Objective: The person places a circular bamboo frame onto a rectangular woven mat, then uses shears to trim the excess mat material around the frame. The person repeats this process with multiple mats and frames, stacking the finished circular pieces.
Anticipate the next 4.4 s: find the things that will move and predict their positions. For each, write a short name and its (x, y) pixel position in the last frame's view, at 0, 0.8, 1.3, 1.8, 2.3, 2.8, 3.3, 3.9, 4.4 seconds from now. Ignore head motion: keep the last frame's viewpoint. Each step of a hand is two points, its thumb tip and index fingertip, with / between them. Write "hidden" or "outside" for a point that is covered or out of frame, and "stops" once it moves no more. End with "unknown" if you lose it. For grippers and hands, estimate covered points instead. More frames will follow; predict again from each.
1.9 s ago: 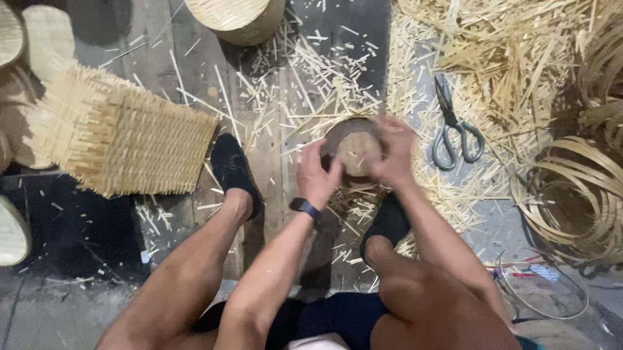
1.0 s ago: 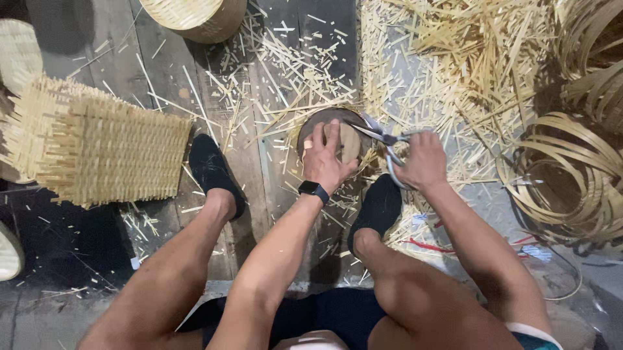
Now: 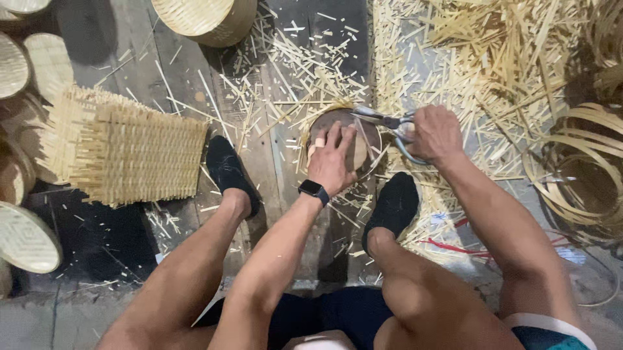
large metal shears: (392, 123) (386, 119) (387, 121) (396, 123) (398, 123) (389, 124) (452, 101) (457, 100) (457, 100)
round wooden mold with knob: (343, 142) (343, 142) (341, 142) (338, 145) (340, 142) (343, 147) (345, 151) (344, 157) (348, 156)
round woven bamboo tray: (343, 142) (343, 141) (340, 141) (336, 145) (338, 141) (339, 146) (341, 150) (346, 151) (346, 156)
left hand: (353, 175)/(352, 125) (346, 176)/(348, 124) (348, 171)/(333, 123) (352, 166)/(333, 122) (354, 165)/(331, 120) (337, 174)/(349, 128) (351, 178)/(342, 131) (331, 125)/(327, 125) (317, 164)/(313, 169)
right hand: (410, 134)/(426, 121) (406, 132)/(422, 123) (401, 137)/(422, 127) (411, 134)/(428, 124) (404, 137)/(431, 121) (398, 142)/(423, 121) (443, 124)/(475, 111) (375, 142)/(378, 141) (382, 159)/(384, 160)

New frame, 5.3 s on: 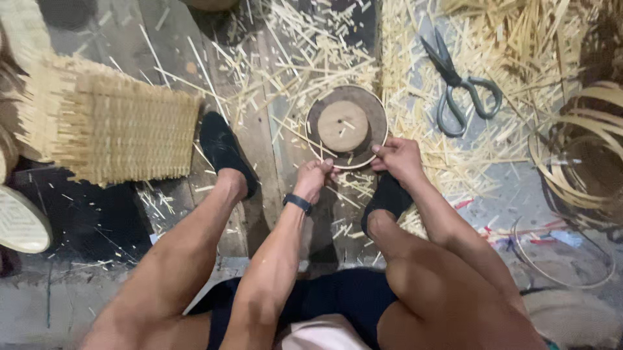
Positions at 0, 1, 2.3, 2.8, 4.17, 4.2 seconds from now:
round wooden mold with knob: (346, 126) (370, 133) (489, 150) hidden (335, 95) (335, 95)
round woven bamboo tray: (347, 127) (345, 118) outside stops
stack of round woven trays: (209, 4) (209, 4) outside outside outside outside
rectangular woven bamboo mat: (142, 133) (142, 133) (142, 133) (142, 133) (157, 103) (158, 104)
left hand: (330, 160)/(331, 167) (319, 98)/(324, 93) outside outside (166, 143)/(171, 147) (168, 141)/(173, 145)
right hand: (374, 146)/(374, 148) (379, 149)/(384, 128) (489, 156)/(488, 138) (445, 115)/(434, 102) (373, 126)/(367, 131) (373, 127)/(366, 131)

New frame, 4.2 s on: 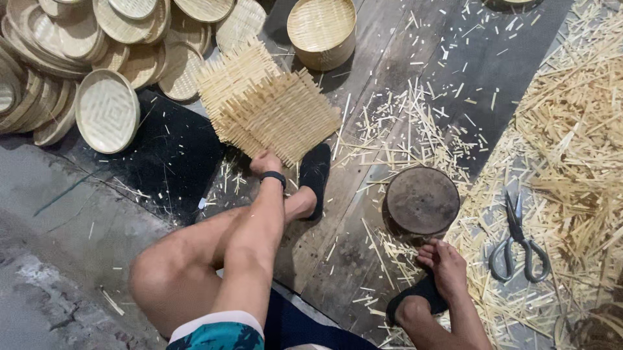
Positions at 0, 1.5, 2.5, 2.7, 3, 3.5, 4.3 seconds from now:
rectangular woven bamboo mat: (287, 119) (435, 212) (433, 207) (433, 206) (452, 215) (442, 217) (442, 217)
thin bamboo hoop: outside outside outside outside outside outside (528, 347)
left hand: (271, 144)/(269, 150) (377, 188)/(366, 171) (388, 232)/(381, 236) (389, 234)/(385, 237) (387, 230)/(387, 233) (397, 252)/(395, 256) (527, 284)/(528, 273)
right hand: (441, 242)/(429, 242) (449, 233)/(453, 233) (443, 227)/(454, 227) (442, 228)/(452, 228) (458, 239)/(470, 238) outside (580, 317)/(601, 317)

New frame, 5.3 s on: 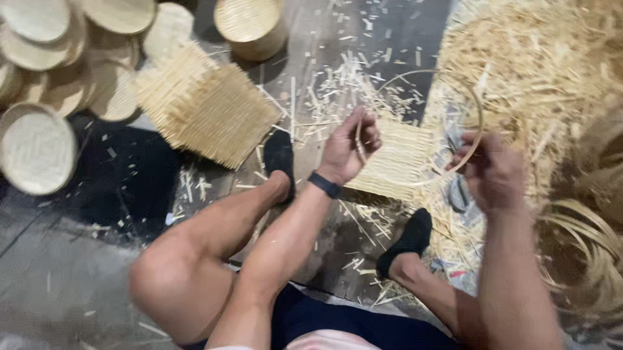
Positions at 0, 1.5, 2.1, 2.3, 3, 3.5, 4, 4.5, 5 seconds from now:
rectangular woven bamboo mat: (394, 160) (394, 160) (394, 160) (394, 160) (381, 141) (383, 139) (370, 154) (375, 148) (390, 149)
thin bamboo hoop: (420, 127) (372, 163) (373, 160) (372, 160) (375, 160) (374, 159) (364, 168) (367, 162) (383, 155)
left hand: (357, 108)/(369, 122) (341, 155)/(339, 148) (339, 157)/(336, 149) (340, 156)/(338, 150) (355, 129)/(351, 124) (373, 122)/(372, 123) (366, 131)/(361, 133) (342, 142)/(337, 145) (368, 141)/(365, 129)
right hand: (504, 127)/(470, 140) (407, 165)/(410, 160) (407, 159)/(412, 158) (407, 160)/(412, 157) (354, 183)/(367, 144) (350, 183)/(356, 157) (381, 129)/(384, 146) (353, 120)/(360, 124) (466, 158)/(475, 152)

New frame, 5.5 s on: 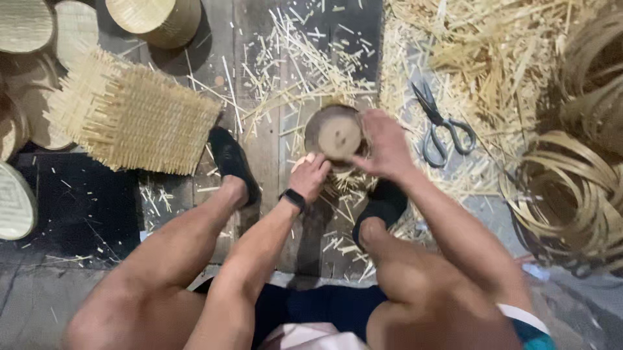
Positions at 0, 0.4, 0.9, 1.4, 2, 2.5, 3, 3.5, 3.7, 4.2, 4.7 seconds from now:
large metal shears: (439, 122) (439, 122) (434, 117) (420, 139) (399, 144) (390, 131) (381, 125) (387, 132) (395, 129) (386, 130) (378, 127)
round wooden mold with knob: (338, 136) (336, 123) (344, 129) (338, 130) (336, 128) (338, 132) (343, 131) (343, 134) (342, 134) (335, 134) (334, 132)
rectangular woven bamboo mat: (338, 138) (336, 120) (343, 125) (339, 126) (337, 125) (339, 128) (345, 128) (345, 130) (343, 130) (336, 130) (335, 128)
thin bamboo hoop: (338, 138) (336, 123) (343, 129) (338, 130) (336, 128) (338, 132) (343, 131) (343, 134) (342, 134) (335, 134) (334, 132)
left hand: (319, 178)/(326, 166) (279, 130)/(279, 120) (362, 153)/(336, 113) (346, 163)/(349, 116) (353, 151)/(332, 109) (342, 158)/(346, 115) (339, 158)/(359, 127) (345, 158)/(343, 117) (342, 159)/(347, 117) (348, 153)/(322, 115) (344, 155)/(330, 113)
right hand: (348, 157)/(361, 114) (330, 150)/(324, 112) (427, 133)/(449, 117) (408, 162)/(413, 159) (393, 152)/(413, 147) (393, 143)/(413, 137) (395, 136)/(409, 129) (399, 139)/(415, 139) (394, 140)/(420, 136) (387, 142)/(412, 131) (382, 140)/(405, 132)

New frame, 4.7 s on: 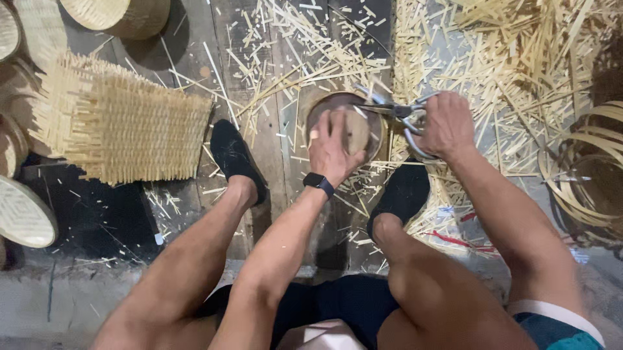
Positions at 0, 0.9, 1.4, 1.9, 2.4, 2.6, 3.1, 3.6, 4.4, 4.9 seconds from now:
large metal shears: (402, 112) (399, 114) (394, 114) (462, 97) (462, 105) stops
round wooden mold with knob: (347, 130) (345, 132) (346, 136) (346, 139) (360, 146) (358, 144) (359, 144) (358, 131) (385, 152) (405, 152)
rectangular woven bamboo mat: (347, 130) (345, 132) (346, 136) (348, 135) (362, 142) (361, 141) (360, 144) (358, 131) (343, 142) hidden
thin bamboo hoop: (347, 130) (345, 132) (346, 136) (348, 135) (362, 142) (361, 141) (360, 144) (358, 131) (343, 142) hidden
left hand: (361, 156)/(341, 109) (362, 158)/(348, 110) (351, 172)/(362, 122) (329, 102)/(326, 103) (360, 102)/(357, 100) (328, 110)/(322, 113) (324, 134)/(320, 134) (340, 159)/(342, 164) (314, 128)/(310, 134) (305, 92)/(315, 99)
right hand: (407, 129)/(436, 116) (402, 130)/(432, 111) (403, 130)/(427, 114) (448, 128)/(486, 105) (389, 131)/(394, 132) (393, 142)/(396, 140) (397, 142)/(397, 143) (383, 155)/(386, 161) (402, 165)/(399, 131) (426, 163)/(413, 136)

